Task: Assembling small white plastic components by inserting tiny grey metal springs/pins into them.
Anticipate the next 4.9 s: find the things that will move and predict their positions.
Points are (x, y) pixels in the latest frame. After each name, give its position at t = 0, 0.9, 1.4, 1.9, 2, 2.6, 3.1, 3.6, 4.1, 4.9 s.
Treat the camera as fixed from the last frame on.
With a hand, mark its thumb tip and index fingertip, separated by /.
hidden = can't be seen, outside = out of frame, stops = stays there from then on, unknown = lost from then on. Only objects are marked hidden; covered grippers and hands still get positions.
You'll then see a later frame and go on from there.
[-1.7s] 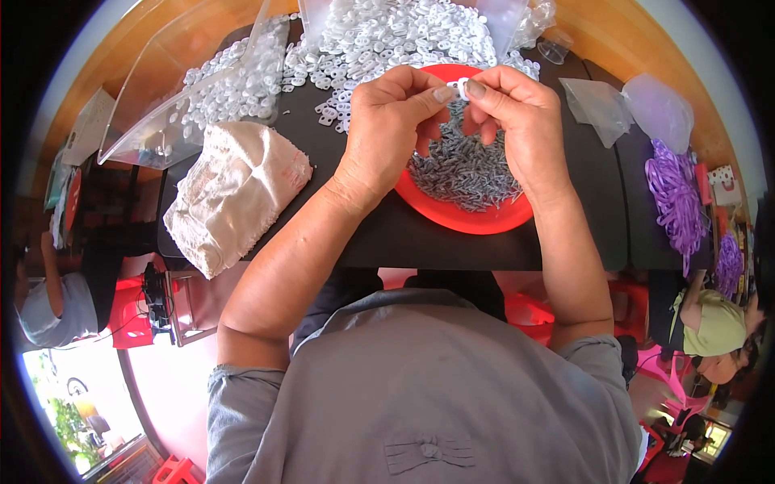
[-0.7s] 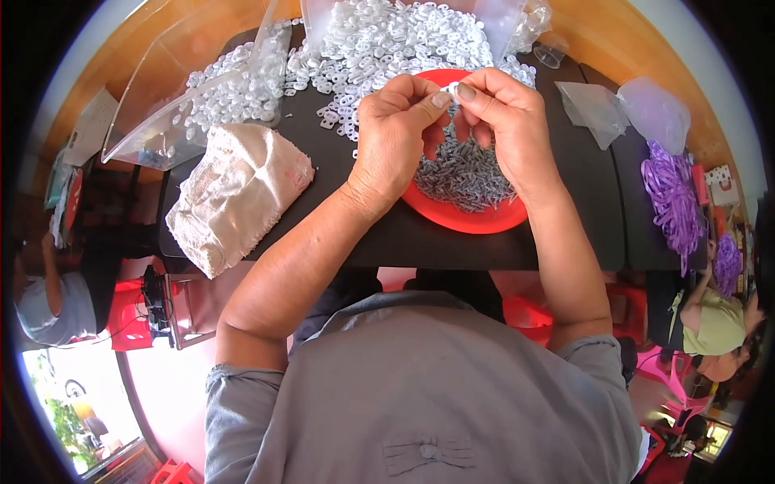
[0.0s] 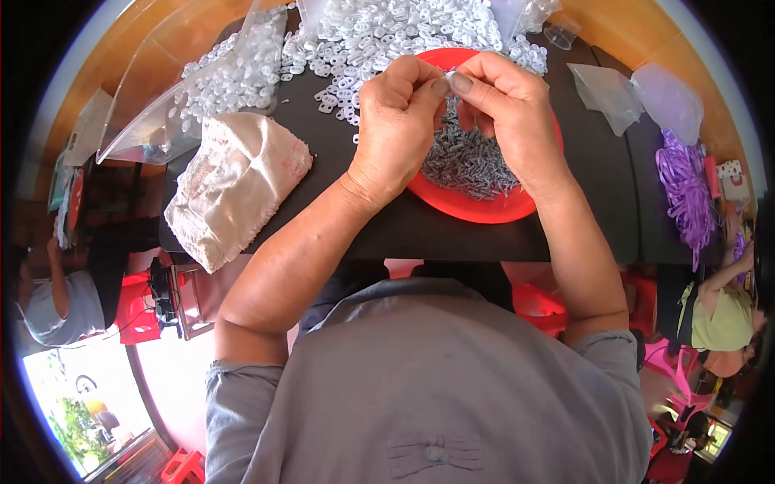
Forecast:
white plastic clip base with metal spring: (446, 76) (446, 73) (453, 83) hidden hidden hidden hidden hidden (461, 87) (460, 79)
white oval plastic cap: (452, 77) (453, 96) (453, 96) (453, 96) (453, 96) (453, 96) hidden hidden hidden hidden
white oval plastic cap: hidden hidden hidden hidden hidden (448, 33) (485, 80) (470, 83) (470, 83) (472, 77)
left hand: (448, 80)/(446, 89) (446, 76)/(446, 87) (451, 84)/(449, 93) (454, 98)/(449, 107) (455, 101)/(450, 108) (449, 84)/(448, 92) (458, 88)/(455, 97) unknown
right hand: (457, 76)/(453, 89) (479, 78)/(477, 79) (465, 83)/(467, 88) (470, 25)/(473, 29) (452, 31)/(454, 28) (451, 36)/(457, 35) (493, 76)/(483, 75) (479, 80)/(472, 81) stops

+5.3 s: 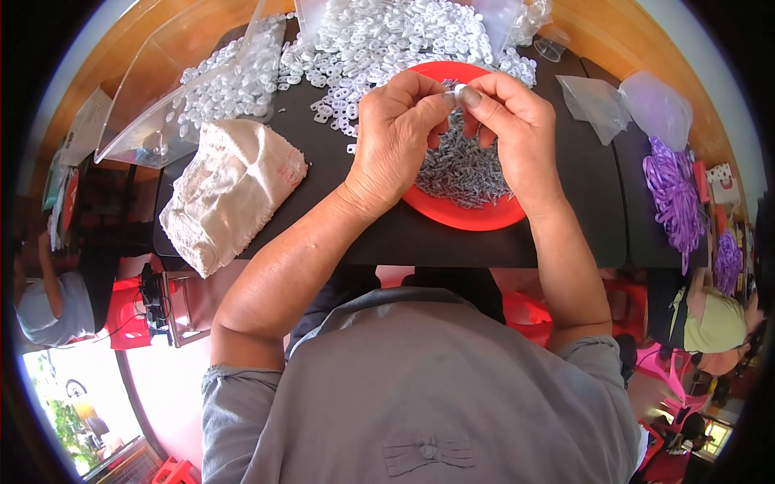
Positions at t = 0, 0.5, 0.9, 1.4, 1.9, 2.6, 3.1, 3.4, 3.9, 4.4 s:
white plastic clip base with metal spring: (451, 94) (447, 84) (456, 89) (455, 90) (465, 89) (465, 109) (459, 122) (457, 122) (452, 107) (451, 94)
white oval plastic cap: (460, 94) (476, 85) (472, 88) (466, 89) (475, 87) (471, 102) (464, 116) (461, 117) (460, 102) (458, 91)
left hand: (448, 99)/(448, 105) (446, 87)/(445, 98) (454, 91)/(450, 102) (454, 92)/(450, 103) (467, 97)/(459, 98) (479, 117)/(473, 95) (478, 131)/(466, 113) (476, 129)/(462, 113) (470, 113)/(461, 96) (449, 101)/(449, 107)
right hand: (466, 91)/(459, 99) (482, 82)/(474, 91) (476, 85)/(472, 92) (475, 86)/(470, 95) (486, 80)/(476, 97) (482, 90)/(471, 108) (477, 108)/(468, 127) (475, 110)/(462, 127) (472, 99)/(460, 113) (467, 93)/(459, 104)

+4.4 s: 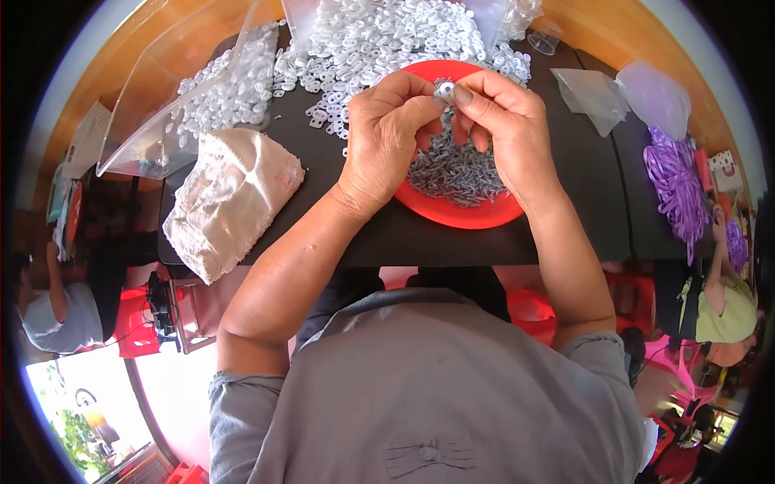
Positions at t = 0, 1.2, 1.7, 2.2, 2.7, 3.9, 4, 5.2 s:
white plastic clip base with metal spring: (441, 93) (447, 121) (444, 123) (442, 99) (442, 103) (444, 103) (448, 104) hidden
white oval plastic cap: (447, 90) (448, 113) (446, 116) (447, 94) (446, 101) (457, 130) stops
left hand: (439, 100)/(440, 106) (465, 133)/(456, 101) (468, 132)/(451, 113) (440, 103)/(441, 105) (436, 108)/(437, 110) (443, 103)/(442, 113) (445, 103)/(443, 114) (439, 108)/(439, 112)
right hand: (457, 91)/(450, 102) (465, 99)/(455, 119) (460, 108)/(452, 128) (461, 92)/(454, 97) (457, 98)/(451, 98) (461, 104)/(457, 102) (462, 107)/(460, 106) (368, 56)/(355, 43)

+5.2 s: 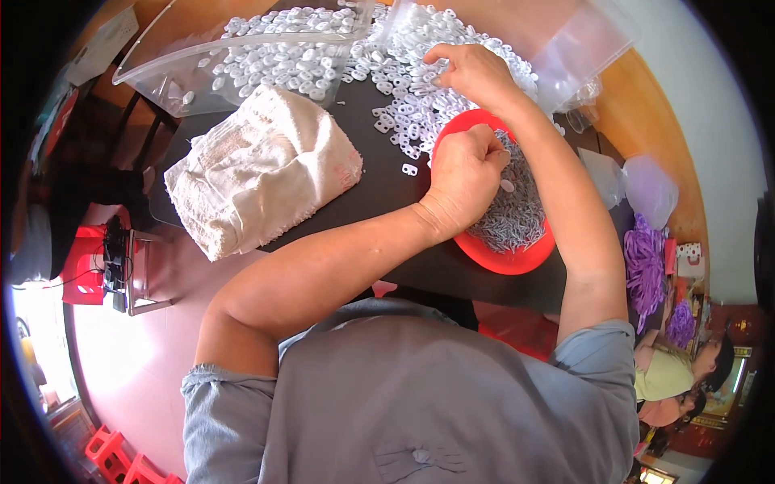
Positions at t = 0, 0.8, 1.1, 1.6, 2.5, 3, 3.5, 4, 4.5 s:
white oval plastic cap: hidden (430, 66) (513, 110) (516, 190) (521, 161) (525, 140) stops
left hand: (499, 159)/(496, 162) (496, 151)/(493, 152) (495, 145)/(490, 148) (494, 142)/(490, 149) (502, 145)/(497, 151) (501, 144)/(497, 151) (502, 140)/(496, 149) stops
right hand: (439, 78)/(431, 61) (433, 73)/(429, 67) (516, 112)/(514, 106) (534, 187)/(536, 182) (528, 176)/(531, 173) (526, 136)/(520, 136) (526, 142)/(519, 137) (524, 141)/(520, 134) (525, 140)/(522, 132)

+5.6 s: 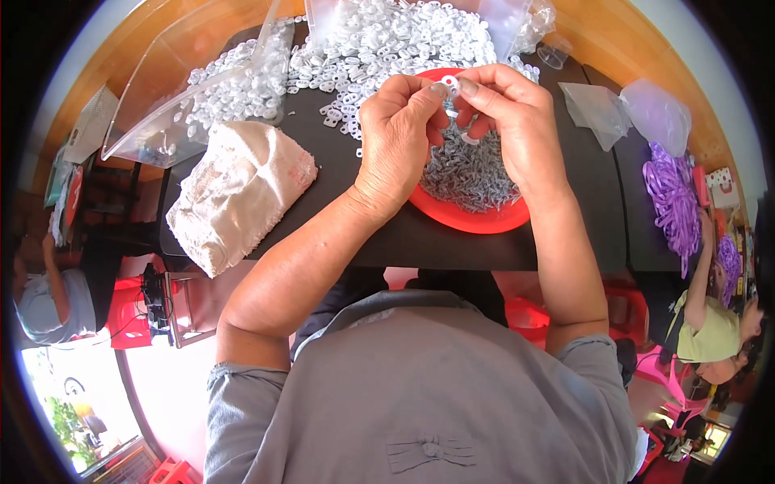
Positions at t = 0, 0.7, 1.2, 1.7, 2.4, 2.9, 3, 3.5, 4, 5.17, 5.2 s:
white plastic clip base with metal spring: (444, 88) (457, 113) (456, 124) (452, 116) (451, 87) (446, 87) (450, 89) (451, 83) (450, 82) stops
white oval plastic cap: (451, 83) (466, 104) (463, 117) (456, 113) (460, 83) (457, 86) (460, 89) (475, 77) (472, 80) stops
left hand: (441, 86)/(442, 100) (478, 129)/(467, 94) (476, 133)/(460, 111) (467, 129)/(448, 105) (453, 94)/(448, 99) (447, 94)/(447, 100) (449, 95)/(449, 102) (450, 86)/(446, 98) stops
right hand: (468, 82)/(457, 83) (479, 94)/(463, 108) (471, 109)/(461, 126) (473, 103)/(449, 120) (468, 85)/(464, 97) (461, 86)/(455, 93) (465, 87)/(458, 95) (478, 77)/(474, 80) stops

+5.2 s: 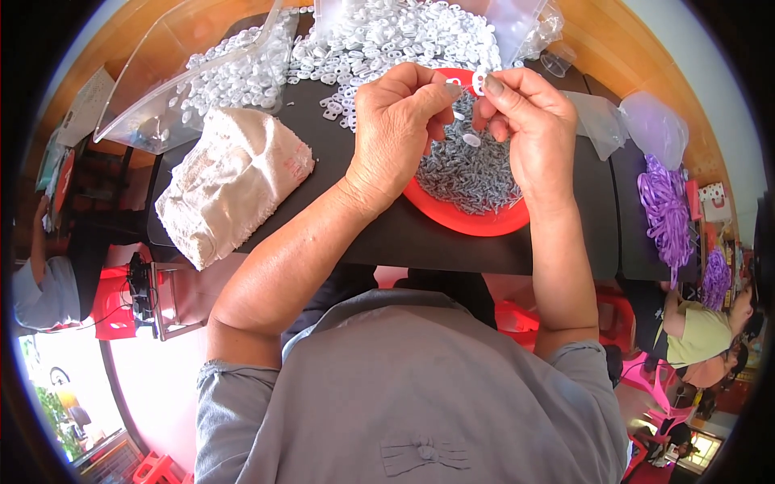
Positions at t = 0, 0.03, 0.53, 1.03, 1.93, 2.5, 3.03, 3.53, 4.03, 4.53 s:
white oval plastic cap: (480, 83) (480, 83) (481, 82) (483, 81) (483, 81) (465, 126) (452, 157) stops

